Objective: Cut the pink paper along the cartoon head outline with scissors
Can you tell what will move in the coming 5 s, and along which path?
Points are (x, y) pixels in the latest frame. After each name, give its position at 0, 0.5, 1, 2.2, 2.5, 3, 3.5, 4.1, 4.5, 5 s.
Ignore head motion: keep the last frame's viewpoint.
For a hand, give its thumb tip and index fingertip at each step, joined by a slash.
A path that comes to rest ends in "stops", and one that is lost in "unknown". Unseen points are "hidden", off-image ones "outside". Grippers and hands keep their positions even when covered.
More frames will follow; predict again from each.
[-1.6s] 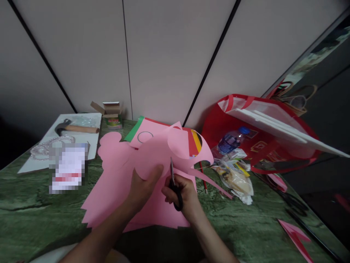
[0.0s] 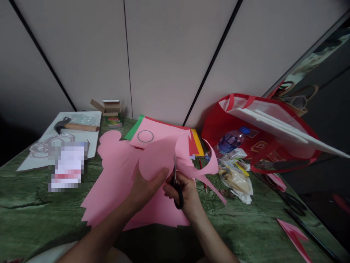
black-handled scissors: (176, 183) (176, 182) (176, 182) (177, 183) (177, 183) (178, 182) (178, 183) (177, 183) (177, 183) (169, 188)
left hand: (165, 168)/(163, 166) (164, 167)/(161, 167) (164, 167)/(161, 167) (169, 171)/(164, 164) (169, 171)/(164, 165) (167, 170)/(166, 167) (166, 170)/(166, 168) (164, 168)/(164, 170) (162, 166)/(160, 167) (164, 166)/(160, 176)
right hand: (160, 186)/(167, 185) (160, 185)/(168, 186) (162, 187)/(168, 186) (161, 189)/(169, 185) (161, 188)/(169, 184) (163, 185)/(169, 184) (164, 184)/(170, 185) (161, 186)/(170, 187) (162, 185)/(169, 187) (153, 191)/(161, 193)

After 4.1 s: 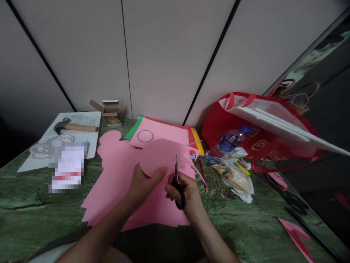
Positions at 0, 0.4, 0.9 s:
black-handled scissors: (177, 183) (177, 183) (169, 188)
pink paper cutout: (163, 156) (162, 156) (154, 159)
left hand: (164, 168)/(164, 170) (162, 166)/(160, 167) (163, 166)/(159, 176)
right hand: (161, 186)/(169, 187) (161, 185)/(169, 187) (153, 191)/(161, 193)

